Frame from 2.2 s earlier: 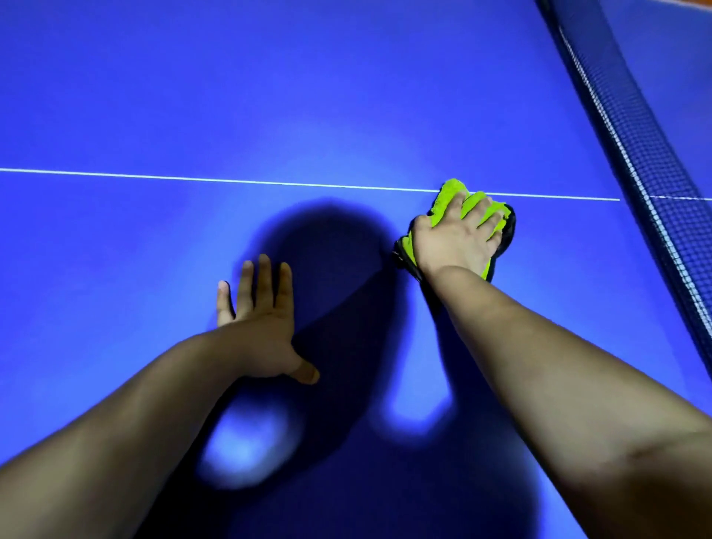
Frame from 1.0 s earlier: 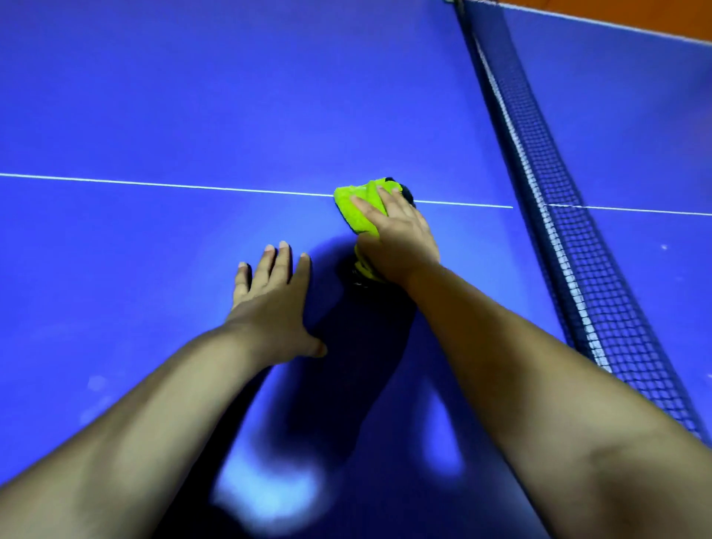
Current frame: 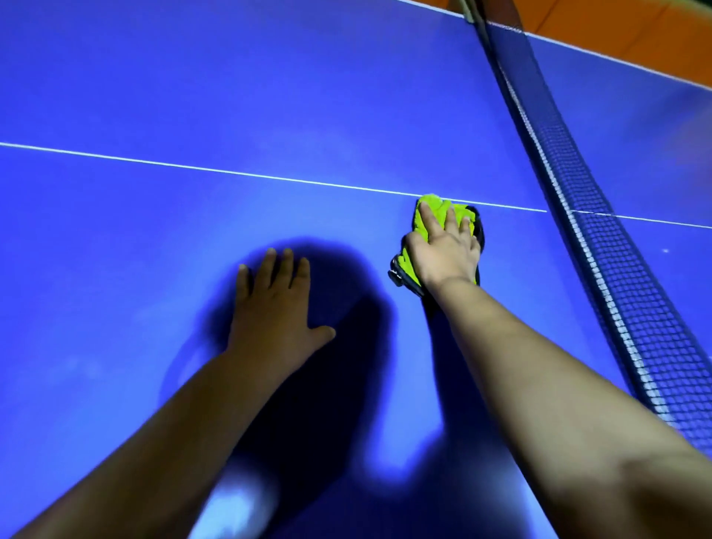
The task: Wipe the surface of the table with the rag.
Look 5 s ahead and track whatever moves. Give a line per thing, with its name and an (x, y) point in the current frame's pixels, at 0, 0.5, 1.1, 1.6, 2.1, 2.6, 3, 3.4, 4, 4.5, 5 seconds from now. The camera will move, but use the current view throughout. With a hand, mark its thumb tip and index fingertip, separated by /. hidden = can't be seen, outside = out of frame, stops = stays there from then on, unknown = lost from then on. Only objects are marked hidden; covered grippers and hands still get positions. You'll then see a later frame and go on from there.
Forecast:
lime green rag with black trim: (438, 243) (226, 229) (407, 272) (560, 283) (529, 327) (258, 314) (145, 424) (393, 395) (600, 371) (564, 454) (248, 475)
left hand: (333, 321)/(302, 245) (186, 374)/(119, 281) (399, 356)/(355, 276) (496, 353)/(462, 281) (380, 389)/(339, 305) (119, 463)/(80, 365) outside/(31, 430) (377, 521)/(356, 420) (527, 532)/(517, 446) outside/(387, 453) outside
right hand: (413, 235)/(424, 202) (189, 246)/(174, 198) (409, 288)/(385, 253) (551, 285)/(543, 249) (497, 322)/(508, 284) (213, 319)/(220, 267) (101, 474)/(87, 402) (385, 428)/(359, 367) (587, 374)/(586, 332) (523, 452)/(528, 390) (191, 512)/(203, 422)

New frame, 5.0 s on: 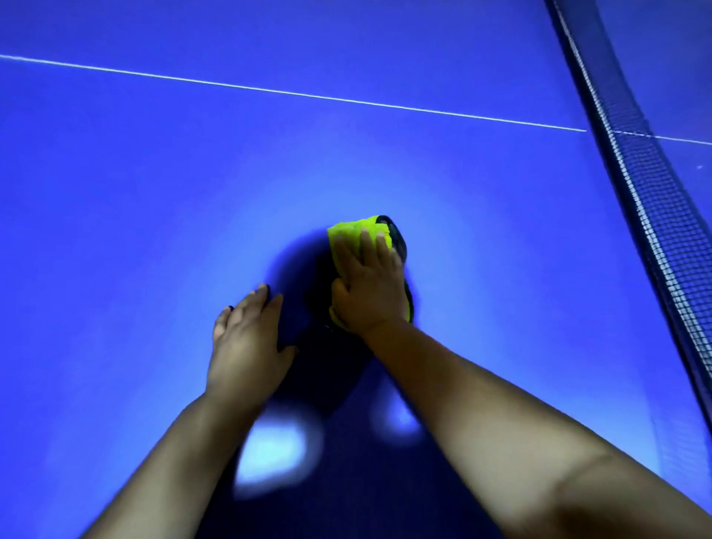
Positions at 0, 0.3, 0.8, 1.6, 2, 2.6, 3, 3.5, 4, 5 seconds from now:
lime green rag with black trim: (369, 271) (305, 318) (473, 347) (659, 357) (555, 396) (298, 417) (408, 467) (656, 447) outside outside
left hand: (293, 343)/(276, 287) (271, 382)/(251, 319) (454, 403)/(441, 335) (513, 438)/(507, 368) (382, 467)/(372, 395) (235, 514)/(211, 441) outside/(344, 466) outside/(536, 484) outside/(496, 514) outside
right hand: (342, 282)/(339, 245) (284, 348)/(267, 305) (464, 371)/(441, 322) (646, 360)/(647, 319) (531, 395)/(534, 342) (267, 453)/(257, 390) (398, 503)/(371, 438) (651, 467)/(635, 410) outside/(681, 478) outside/(294, 501)

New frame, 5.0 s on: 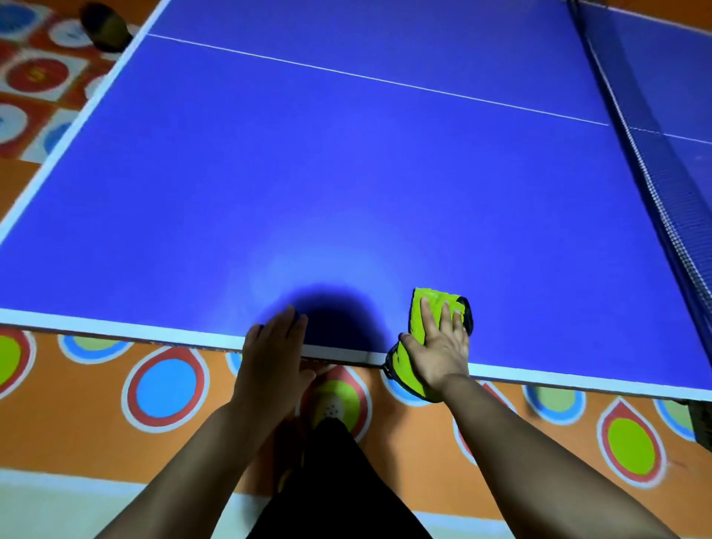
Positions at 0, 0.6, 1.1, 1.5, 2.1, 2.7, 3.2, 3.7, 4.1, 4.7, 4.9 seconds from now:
lime green rag with black trim: (432, 341) (423, 330) (300, 297) (198, 268) (360, 249) (456, 234) (294, 204) (224, 175) (375, 179) (441, 170) (385, 154)
left hand: (302, 402)/(294, 339) (259, 366)/(268, 308) (174, 322)/(205, 273) (145, 248)/(167, 230) (266, 250)/(286, 213) (324, 234)/(339, 198) (205, 221)/(208, 186) (183, 207)/(183, 183) (300, 192)/(303, 167) (325, 176)/(327, 146) (278, 169)/(278, 139)
right hand: (404, 332)/(427, 295) (397, 314)/(427, 288) (268, 280)/(308, 256) (170, 273)/(180, 234) (350, 244)/(361, 218) (437, 224)/(460, 209) (271, 198)/(290, 178) (214, 178)/(213, 157) (364, 176)/(370, 159) (424, 161)/(446, 146) (366, 146)/(386, 125)

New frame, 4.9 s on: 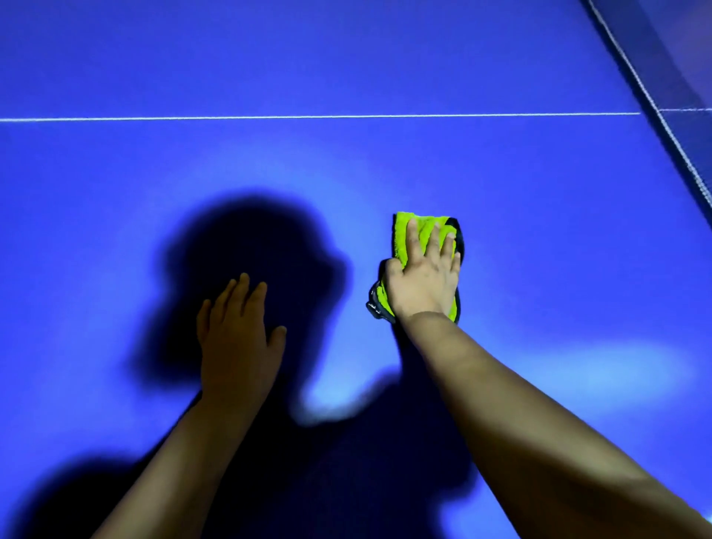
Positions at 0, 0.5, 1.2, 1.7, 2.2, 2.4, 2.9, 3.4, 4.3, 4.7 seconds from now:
lime green rag with black trim: (423, 267) (198, 287) (447, 219) (418, 200) (182, 205) (181, 178) (393, 138) (495, 180) (577, 520) outside
left hand: (268, 341)/(251, 291) (136, 380)/(114, 341) (352, 262)/(339, 225) (278, 254)/(251, 214) (138, 297)/(95, 260) (160, 282)/(120, 243) (330, 223)/(310, 181) (415, 237)/(404, 193) outside/(360, 484) outside
right hand: (389, 259)/(410, 217) (163, 309)/(153, 259) (435, 218)/(434, 181) (396, 195)/(419, 160) (151, 218)/(136, 182) (171, 189)/(148, 154) (377, 132)/(384, 100) (479, 175)/(510, 152) (548, 509)/(590, 468) outside

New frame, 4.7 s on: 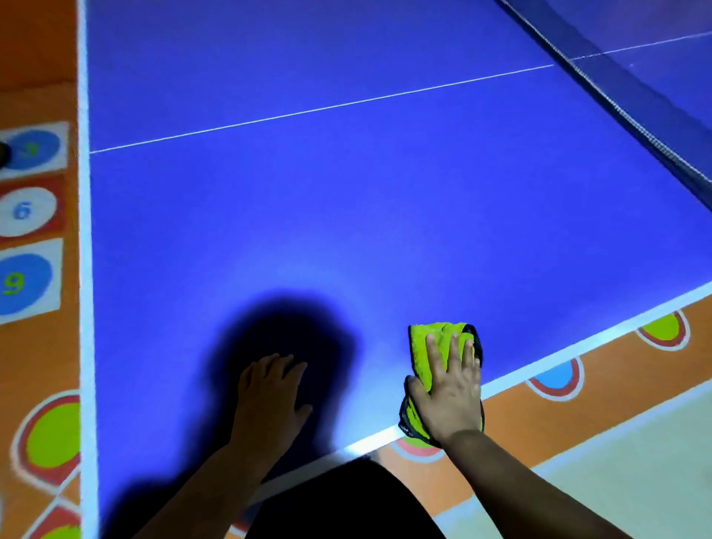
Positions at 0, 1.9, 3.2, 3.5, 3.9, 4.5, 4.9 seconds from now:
lime green rag with black trim: (443, 380) (270, 341) (153, 350) (213, 258) (219, 239) (74, 334) (166, 244)
left hand: (306, 428)/(301, 374) (66, 497)/(83, 406) (59, 426)/(72, 352) (105, 309)/(108, 243) (110, 309)/(119, 244) (38, 284)/(63, 236) (70, 256)/(116, 214)
right hand: (414, 376)/(433, 334) (244, 340)/(267, 296) (124, 358)/(126, 315) (188, 250)/(206, 220) (193, 237)/(211, 209) (59, 326)/(86, 289) (154, 227)/(181, 206)

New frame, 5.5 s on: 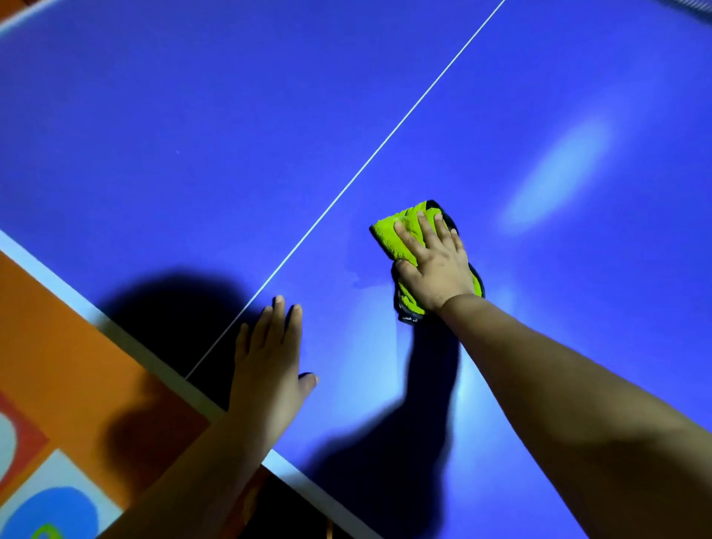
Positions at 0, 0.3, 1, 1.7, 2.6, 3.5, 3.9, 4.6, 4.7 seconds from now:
lime green rag with black trim: (425, 259) (390, 371) (351, 363) (329, 228) (235, 441) (303, 384) (212, 251) (186, 142) (215, 150)
left hand: (306, 401)/(293, 321) (284, 423)/(285, 346) (220, 414)/(214, 325) (224, 402)/(216, 314) (148, 513)/(146, 417) (209, 371)/(194, 298) (142, 261)/(131, 197) (110, 152)/(101, 93) (110, 151)/(104, 93)
right hand: (398, 263)/(396, 227) (359, 375)/(356, 328) (321, 360)/(317, 314) (304, 234)/(306, 196) (206, 456)/(202, 395) (271, 385)/(277, 332) (180, 251)/(191, 213) (166, 133)/(191, 108) (192, 138)/(219, 115)

